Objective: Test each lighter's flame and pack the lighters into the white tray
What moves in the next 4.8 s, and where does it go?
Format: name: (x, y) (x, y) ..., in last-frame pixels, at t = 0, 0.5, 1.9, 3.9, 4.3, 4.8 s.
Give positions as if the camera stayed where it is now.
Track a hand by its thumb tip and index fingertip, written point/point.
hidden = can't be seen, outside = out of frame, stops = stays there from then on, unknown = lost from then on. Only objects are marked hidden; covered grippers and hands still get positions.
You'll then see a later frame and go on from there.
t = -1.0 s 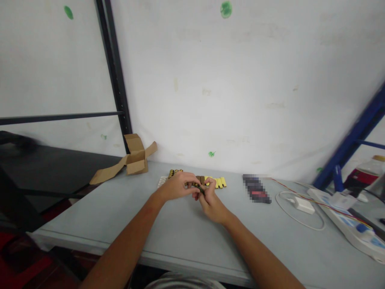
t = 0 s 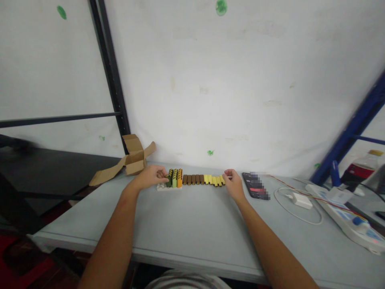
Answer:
yellow lighter: (223, 181) (223, 181) (228, 176) hidden (219, 183) (210, 182)
left hand: (171, 181)/(166, 179) (170, 184)/(166, 183) (166, 168)/(166, 172) (168, 169)/(169, 173) (168, 169)/(168, 173) (178, 168)/(179, 162)

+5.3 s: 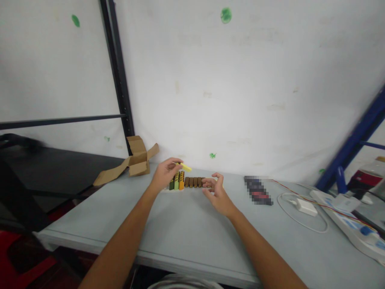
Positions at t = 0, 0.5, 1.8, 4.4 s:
yellow lighter: (186, 167) (169, 172) stops
left hand: (182, 167)/(182, 165) (170, 171)/(170, 168) (167, 179)/(171, 176) (168, 178)/(171, 169)
right hand: (203, 190)/(210, 179) (228, 178)/(230, 175) (228, 188)/(227, 186) (219, 179)/(224, 177)

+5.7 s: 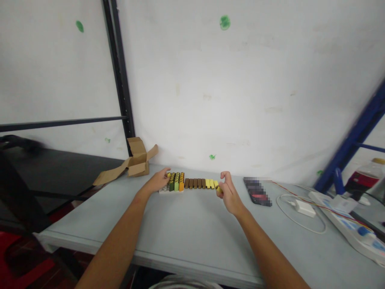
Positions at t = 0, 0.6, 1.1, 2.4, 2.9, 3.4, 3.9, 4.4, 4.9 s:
yellow lighter: (219, 190) (217, 188) (215, 187) (191, 190) (166, 176) stops
left hand: (169, 178)/(171, 170) (169, 178)/(172, 170) (167, 177)/(170, 170) (192, 181)/(188, 177) (168, 171)/(165, 170) (171, 176)/(169, 175) (169, 176)/(170, 175) (169, 177)/(171, 176) (168, 181)/(169, 173)

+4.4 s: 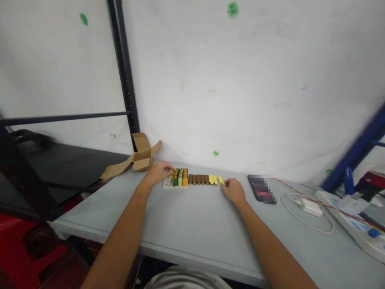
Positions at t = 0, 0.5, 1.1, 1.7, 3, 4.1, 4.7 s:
yellow lighter: (221, 181) (222, 180) (234, 174) (237, 175) (224, 183) (172, 159) (171, 175)
left hand: (172, 172)/(174, 171) (172, 176)/(172, 169) (169, 174)/(171, 166) (170, 171)/(170, 166) (170, 170)/(171, 167) (173, 160)/(171, 158) (171, 176)/(169, 175)
right hand: (224, 184)/(224, 184) (229, 183)/(227, 180) (236, 167)/(233, 166) (237, 171)/(236, 180) (224, 175)/(226, 176) (210, 185)/(213, 176) (220, 183)/(220, 181)

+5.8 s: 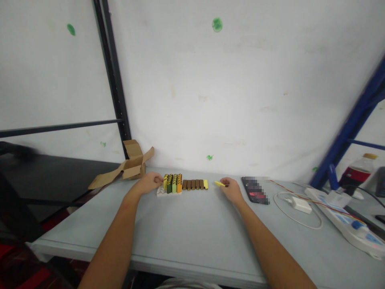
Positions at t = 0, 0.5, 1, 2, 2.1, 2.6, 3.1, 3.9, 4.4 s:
yellow lighter: (220, 184) (228, 177) (227, 179) (221, 183) (221, 183) (216, 187) (216, 187) (215, 183) (193, 188)
left hand: (161, 185)/(163, 183) (160, 182)/(162, 179) (164, 183)/(161, 183) (164, 183)/(162, 183) (164, 184)/(162, 183) (164, 183)/(163, 183) (164, 184)/(163, 184) (162, 178)/(160, 175) (191, 188)/(190, 186)
right hand: (221, 186)/(220, 183) (232, 170)/(230, 169) (226, 173)/(225, 181) (220, 178)/(219, 180) (220, 178)/(219, 180) (216, 181)/(215, 180) (216, 182)/(216, 180) (214, 186)/(212, 185) (193, 192)/(191, 187)

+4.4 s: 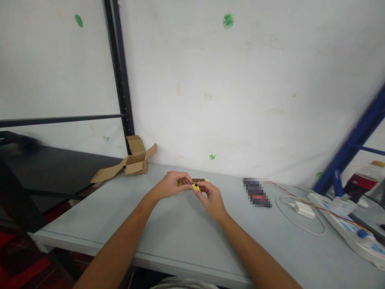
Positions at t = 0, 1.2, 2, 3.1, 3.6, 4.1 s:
yellow lighter: (196, 187) (166, 180) stops
yellow lighter: (207, 181) (207, 181) (212, 185) (236, 177) (234, 185) (231, 186)
left hand: (193, 187)/(192, 185) (169, 181)/(165, 180) (162, 175)/(162, 173) (161, 172)/(162, 172) (165, 173)/(164, 174) (167, 173)/(165, 175)
right hand: (195, 191)/(193, 186) (214, 183)/(213, 186) (212, 190)/(212, 188) (230, 177)/(228, 180) (232, 177)/(230, 188) (229, 179)/(230, 189)

